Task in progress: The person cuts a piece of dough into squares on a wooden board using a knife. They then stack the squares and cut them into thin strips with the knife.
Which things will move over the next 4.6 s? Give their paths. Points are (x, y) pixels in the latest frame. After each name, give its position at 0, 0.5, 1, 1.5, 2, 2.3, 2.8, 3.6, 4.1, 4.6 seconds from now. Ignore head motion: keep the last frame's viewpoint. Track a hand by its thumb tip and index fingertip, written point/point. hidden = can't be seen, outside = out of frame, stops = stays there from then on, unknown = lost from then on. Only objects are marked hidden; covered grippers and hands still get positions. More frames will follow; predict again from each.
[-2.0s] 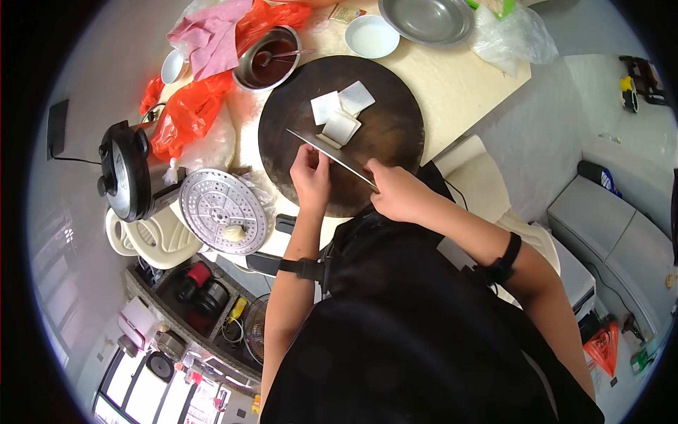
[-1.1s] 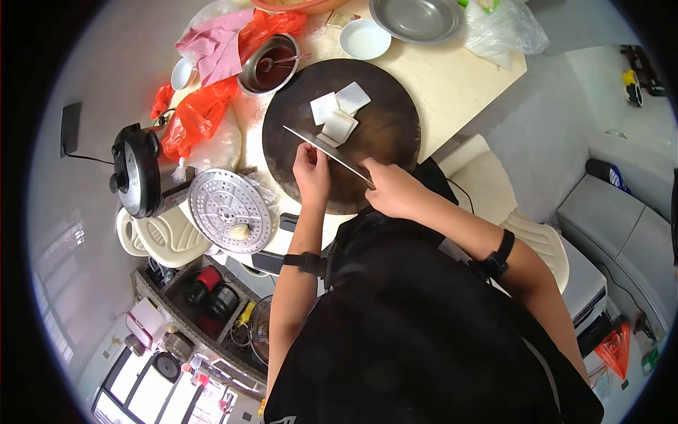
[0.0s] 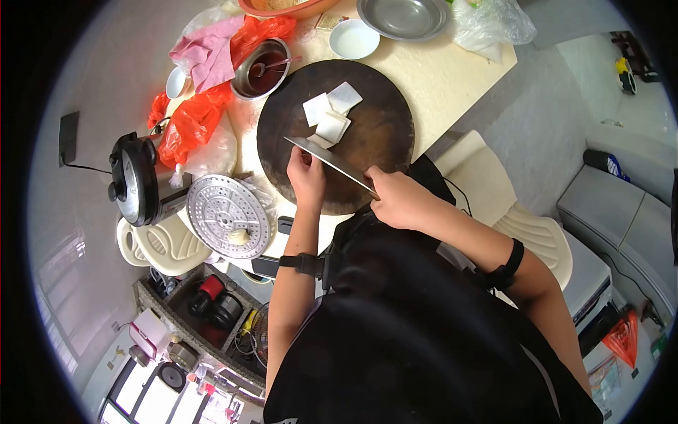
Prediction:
steel cleaver with wooden handle: (329, 161) (315, 153) (326, 153) (320, 143) (325, 156) (325, 157) (327, 158) (316, 148) (325, 154) (315, 149)
right hand: (377, 199)/(372, 178) (363, 186)/(359, 169) (370, 188)/(366, 170) (360, 176)/(356, 161) (371, 194)/(369, 173) (370, 197)/(368, 174) (373, 198)/(371, 175) (364, 181)/(359, 164) (371, 187)/(369, 171) (359, 179)/(358, 162)

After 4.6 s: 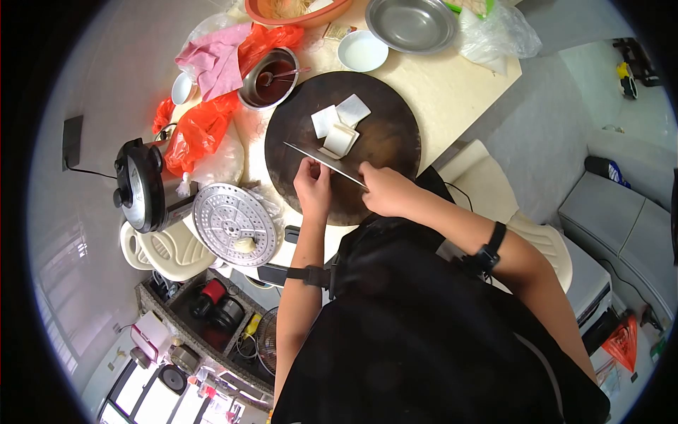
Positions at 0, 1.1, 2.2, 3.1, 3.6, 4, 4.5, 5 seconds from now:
steel cleaver with wooden handle: (324, 162) (346, 138) (326, 151) (331, 173) (335, 175) (318, 161) (329, 164) (327, 170)
small white dough chunk: (316, 167) (328, 157) (323, 162) (320, 165) stops
right hand: (368, 192)/(366, 175) (385, 184)/(381, 168) (365, 188)/(363, 176) (374, 208)/(375, 195) (381, 208)/(381, 192) (361, 193)/(361, 181) (369, 199)/(370, 188) (368, 204)/(369, 187)

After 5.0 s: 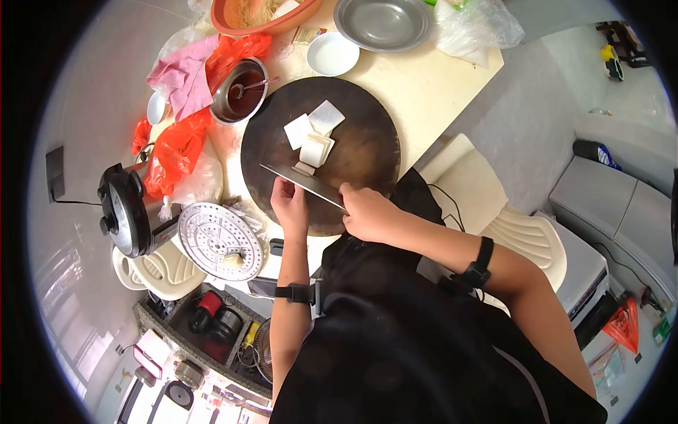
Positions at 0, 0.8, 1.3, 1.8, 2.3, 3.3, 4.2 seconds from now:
steel cleaver with wooden handle: (303, 183) (303, 175) (318, 143) (355, 133) (355, 139) (295, 172) (291, 177)
small white dough chunk: (295, 182) (294, 178) (302, 169) (295, 174) (292, 175) (304, 182) (302, 185)
left hand: (299, 177)/(299, 179) (301, 174)/(299, 177) (300, 173)/(299, 174) (292, 175)/(287, 173) (292, 178)/(278, 174) (300, 183)/(300, 184) (305, 188)/(306, 190)
right hand: (348, 216)/(347, 198) (348, 201)/(345, 183) (356, 187)/(352, 171) (383, 180)/(380, 163) (384, 186)/(381, 169) (328, 204)/(329, 192) (327, 210)/(328, 194)

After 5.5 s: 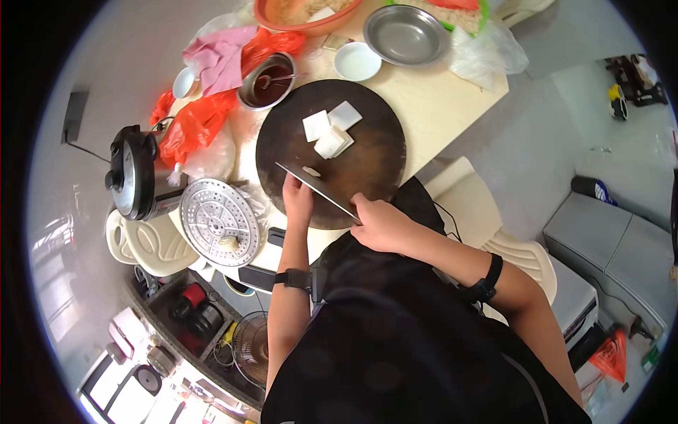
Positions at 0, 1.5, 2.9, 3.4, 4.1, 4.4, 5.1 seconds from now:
steel cleaver with wooden handle: (316, 188) (307, 178) (296, 172) (321, 182) (384, 140) (395, 140) (283, 128)
small white dough chunk: (305, 179) (306, 180) (304, 182) (306, 186) (295, 160) (296, 126) hidden
left hand: (308, 174)/(310, 171) (311, 174)/(313, 170) (308, 173)/(311, 175) (303, 173)/(306, 176) (294, 160)/(293, 160) (297, 133)/(297, 126) (295, 151)/(297, 141)
right hand: (354, 227)/(360, 212) (344, 208)/(347, 194) (333, 197)/(335, 186) (361, 204)/(357, 185) (407, 186)/(408, 168) (413, 193)/(418, 177) (327, 175)/(314, 143)

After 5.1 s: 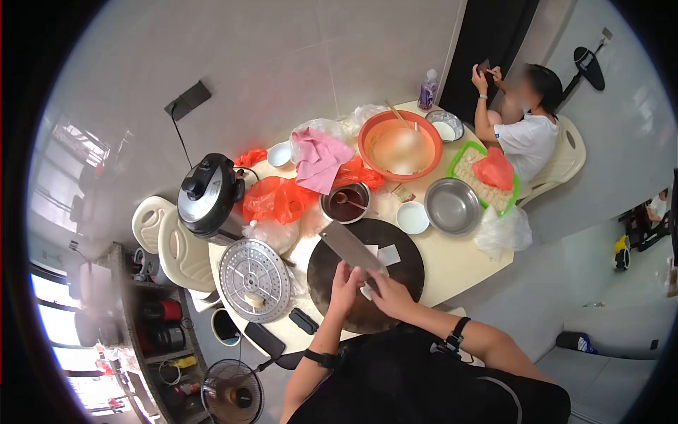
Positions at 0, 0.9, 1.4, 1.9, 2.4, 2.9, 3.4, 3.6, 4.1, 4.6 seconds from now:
steel cleaver with wooden handle: (350, 247) (334, 258) stops
small white dough slice: (368, 290) (368, 290) (368, 290) (370, 296) (358, 301) (351, 286) (351, 297) (358, 279) (362, 258) (362, 259)
left hand: (354, 268)/(356, 261) (328, 275)/(318, 265) (368, 303)/(354, 276) (375, 303)/(366, 284) (360, 303)/(355, 298) (348, 287)/(348, 286) (348, 302)/(347, 300) (356, 284)/(355, 282) (369, 275)/(363, 269) (372, 276)/(375, 277)
right hand: (369, 293)/(369, 270) (353, 280)/(353, 247) (366, 284)/(361, 262) (382, 287)/(368, 269) (380, 274)/(371, 258) (360, 285)/(360, 283) (372, 282)/(376, 268) (381, 277)/(383, 260) (383, 274)/(389, 262) (387, 276)/(385, 271)

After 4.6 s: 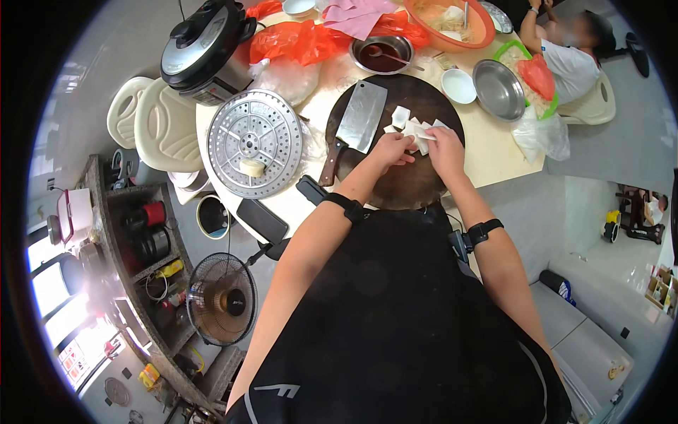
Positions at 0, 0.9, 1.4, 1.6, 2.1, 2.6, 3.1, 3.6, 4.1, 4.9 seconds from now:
steel cleaver with wooden handle: (361, 117) (361, 117) (361, 117) (361, 117) (360, 116) (449, 105) (455, 151) (422, 132) (391, 134) (369, 166)
thin white dough square: hidden (399, 135) (388, 157) (380, 166) (379, 161) (371, 162) (380, 158) (372, 144) (373, 165) hidden
left hand: (414, 138)/(413, 142) (395, 132)/(395, 135) (383, 157)/(382, 156) (368, 157)/(363, 156) (339, 164)/(329, 165) (402, 189)/(391, 179) (380, 175)/(377, 158) (371, 147)/(367, 144) (378, 178)/(372, 171) (368, 180)/(373, 167)
right hand: (431, 140)/(430, 134) (424, 131)/(425, 127) (403, 148)/(409, 139) (387, 158)/(387, 155) (385, 151)/(385, 145) (399, 167)/(433, 127) (434, 172)/(434, 158) (436, 182)/(438, 162) (417, 189)/(416, 162) (389, 212)/(388, 179)

